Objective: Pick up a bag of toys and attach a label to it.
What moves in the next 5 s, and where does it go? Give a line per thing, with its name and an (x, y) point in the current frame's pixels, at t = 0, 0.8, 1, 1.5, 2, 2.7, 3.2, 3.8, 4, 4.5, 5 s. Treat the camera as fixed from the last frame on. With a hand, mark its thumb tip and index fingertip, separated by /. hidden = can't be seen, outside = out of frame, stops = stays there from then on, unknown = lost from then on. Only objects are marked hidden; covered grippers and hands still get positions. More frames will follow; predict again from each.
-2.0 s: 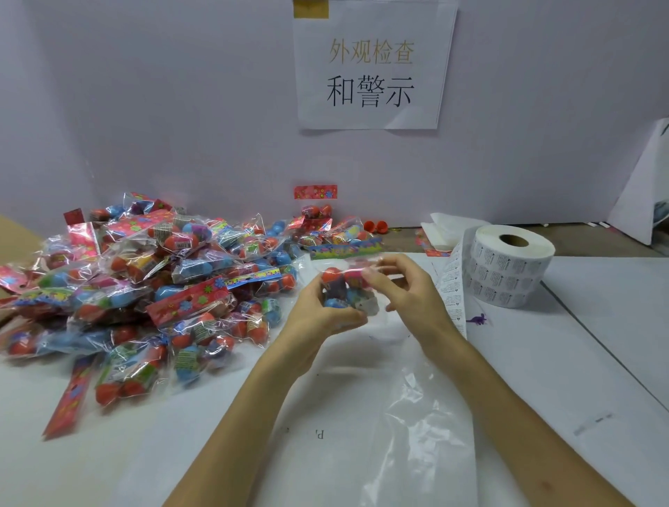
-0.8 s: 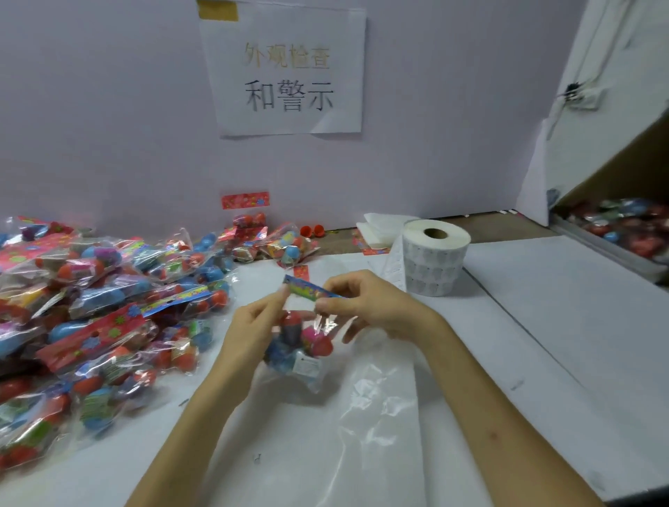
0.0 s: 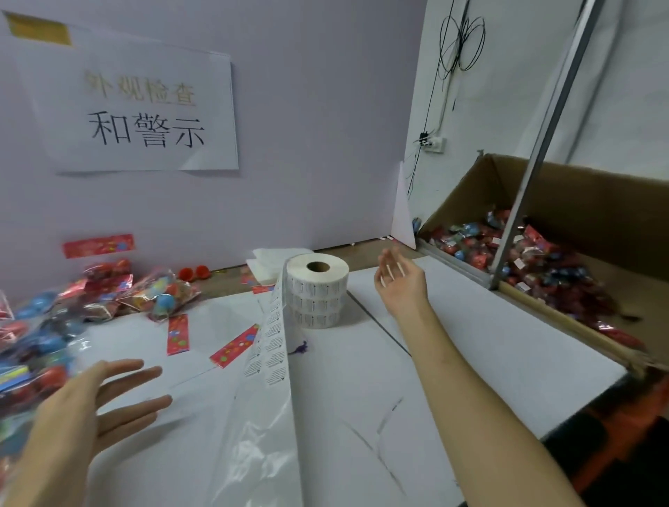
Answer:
toy egg bag with red header: (160, 295) (160, 295) (148, 292) (157, 302) (125, 345) (146, 341) (144, 352) (154, 347) (168, 357) (176, 365) (167, 367)
left hand: (114, 361)/(149, 362) (172, 401)/(165, 370) (171, 402)/(166, 371) (155, 367)/(142, 347) (122, 355)/(123, 347) (157, 363)/(163, 355) (156, 373)/(152, 351) (158, 382)/(158, 359) (185, 387)/(180, 372) (176, 376)/(185, 373) (159, 353)/(173, 357)
right hand: (391, 255)/(386, 249) (169, 323)/(174, 288) (134, 327)/(166, 282) (171, 294)/(170, 297) (177, 333)/(167, 320) (169, 338)/(176, 329) (158, 354)/(161, 341) (151, 360)/(156, 344) (169, 336)/(168, 344) (172, 338)/(173, 333) (173, 352)/(174, 348)

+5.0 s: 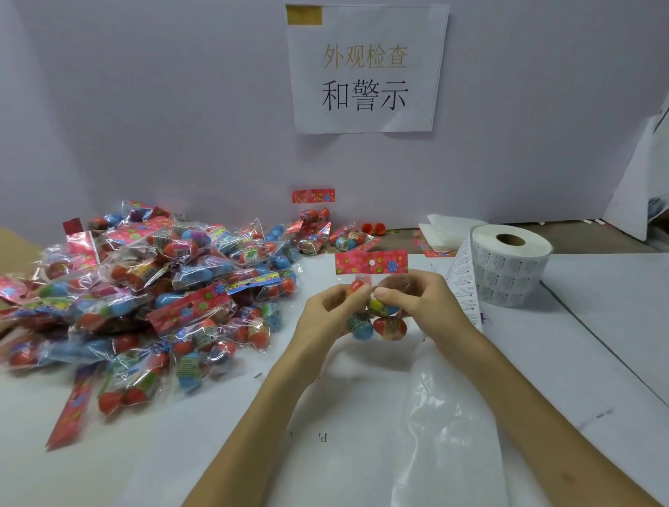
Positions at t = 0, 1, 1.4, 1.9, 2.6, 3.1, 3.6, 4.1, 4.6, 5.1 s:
toy egg bag with red header: (373, 298) (366, 304) (342, 310) (333, 306) (317, 308) stops
white label backing strip: (439, 382) (439, 382) (439, 382) (432, 354) (416, 350) (400, 353) (400, 351) (402, 349) (394, 349) (405, 348)
left hand: (368, 285)/(372, 292) (355, 284)/(361, 290) (343, 284)/(310, 266) (353, 288)/(346, 274) (386, 335)/(376, 290) (384, 336)/(384, 291) (379, 338)/(389, 293) (378, 340)/(389, 295) (390, 330)/(388, 293) (399, 335)/(396, 296)
right hand: (374, 288)/(377, 285) (366, 293)/(373, 301) (412, 267)/(423, 247) (426, 285)/(443, 256) (432, 274)/(444, 234) (386, 311)/(389, 295) (385, 302)/(388, 297) (399, 289)/(394, 290) (395, 300)/(393, 297) (402, 288)/(404, 293)

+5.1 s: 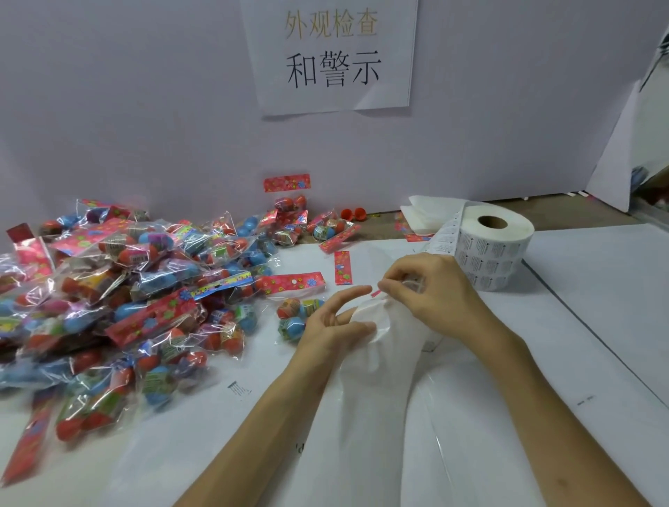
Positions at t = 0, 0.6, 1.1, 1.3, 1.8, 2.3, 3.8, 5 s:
toy egg bag with red header: (295, 307) (295, 307) (295, 307) (295, 307) (295, 307) (295, 307) (302, 310) (288, 272)
white label backing strip: (383, 350) (374, 351) (371, 367) (378, 371) (384, 385) (361, 392) (363, 427) (363, 427)
small white label: hidden hidden hidden hidden (375, 299) (364, 290) (378, 294) (324, 271)
left hand: (378, 334)/(374, 291) (371, 336)/(372, 294) (365, 339)/(372, 295) (370, 340)/(373, 295) (383, 357)/(371, 310) (356, 310)/(372, 289) (286, 298)/(266, 288) (301, 279)/(300, 269)
right hand: (379, 284)/(381, 289) (376, 294)/(376, 296) (378, 302)/(378, 302) (378, 297)/(376, 301) (379, 290)/(376, 297) (359, 297)/(362, 284) (373, 304)/(364, 295) (351, 296)/(328, 276)

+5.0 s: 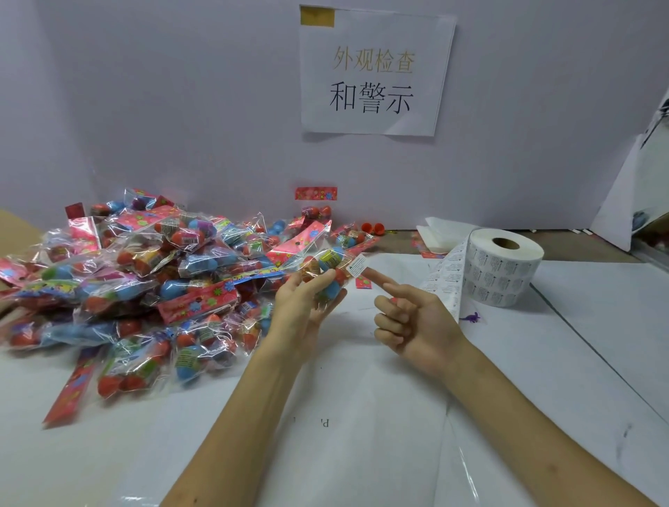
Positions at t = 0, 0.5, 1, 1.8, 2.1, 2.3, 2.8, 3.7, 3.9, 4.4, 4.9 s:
toy egg bag with red header: (319, 268) (318, 266) (313, 264) (313, 267) (337, 272) (345, 275) (347, 278) stops
small white label: (356, 267) (353, 269) (350, 269) (345, 273) (370, 286) (375, 291) (373, 297) (370, 288) stops
left hand: (334, 273)/(331, 265) (340, 273)/(329, 265) (340, 276)/(324, 266) (337, 280)/(320, 271) (363, 290)/(341, 275) (369, 296)/(348, 277) (367, 298)/(351, 280) (378, 295)/(346, 271) (375, 299)/(345, 271) (372, 301)/(344, 272) (377, 295)/(351, 271)
right hand: (380, 290)/(358, 272) (377, 292)/(354, 274) (373, 292)/(350, 274) (368, 303)/(375, 266) (370, 283)/(372, 267) (376, 283)/(372, 282) (378, 285)/(372, 287) stops

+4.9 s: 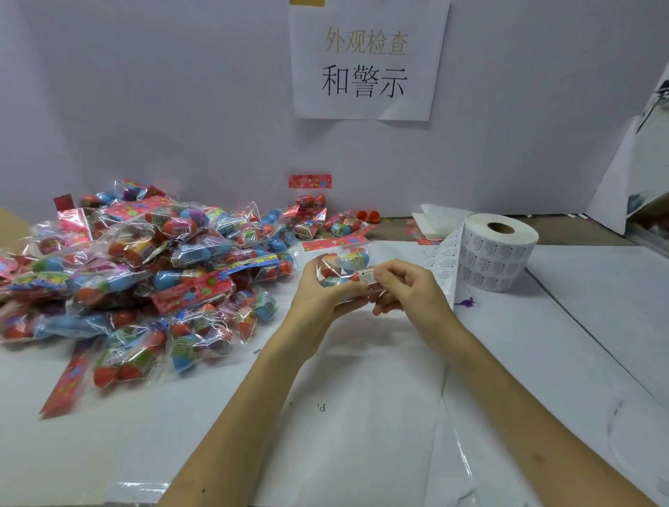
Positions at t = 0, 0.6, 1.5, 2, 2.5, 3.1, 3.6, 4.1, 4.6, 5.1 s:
toy egg bag with red header: (341, 267) (338, 266) (346, 269) (347, 265) (340, 261) (345, 263) (358, 272) (363, 274) (372, 271) (383, 273)
small white label: (368, 276) (363, 282) (367, 293) (367, 282) (366, 278) (368, 276) (372, 292) (377, 308) hidden hidden
left hand: (372, 281)/(346, 258) (362, 274)/(337, 259) (363, 281)/(347, 263) (376, 285)/(351, 262) (364, 275)/(350, 259) (372, 282)/(348, 261) (381, 293)/(365, 266) (363, 264)/(360, 256) (367, 280)/(362, 268) (365, 284)/(370, 273)
right hand: (375, 269)/(366, 277) (365, 273)/(364, 278) (371, 279)/(370, 286) (375, 272)/(371, 278) (375, 271)/(364, 268) (377, 271)/(369, 272) (375, 276)/(376, 269) (374, 278)/(381, 277) (383, 264)/(381, 257) (398, 261)/(395, 266)

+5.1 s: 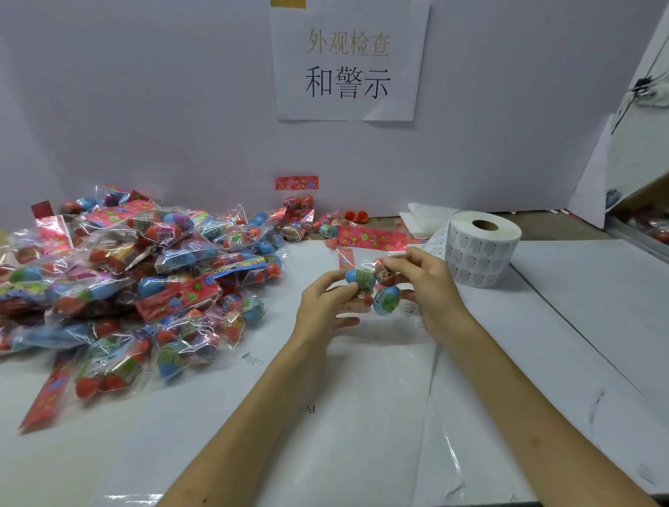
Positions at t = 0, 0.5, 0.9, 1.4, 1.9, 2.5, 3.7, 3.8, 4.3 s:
toy egg bag with red header: (371, 273) (371, 267) (372, 274) (388, 288) outside hidden hidden hidden hidden
toy egg bag with red header: (331, 227) (331, 227) (331, 227) (331, 227) (331, 227) (331, 227) (373, 267) (376, 270) (355, 264)
small white label: hidden hidden (367, 304) (370, 319) hidden hidden hidden hidden hidden
left hand: (353, 284)/(358, 274) (360, 285)/(386, 286) (359, 279)/(351, 272) (362, 279)/(357, 267) (347, 275)/(358, 272) (347, 295)/(352, 286) (341, 257)/(368, 276) (355, 263)/(371, 273) (354, 271)/(355, 270)
right hand: (385, 260)/(383, 266) (380, 258)/(376, 254) (414, 227)/(378, 243) (399, 268)/(395, 266) (603, 209)/(610, 198) (449, 202)/(436, 202) (390, 223)/(377, 239) (397, 231)/(374, 237) (372, 245)/(364, 253)

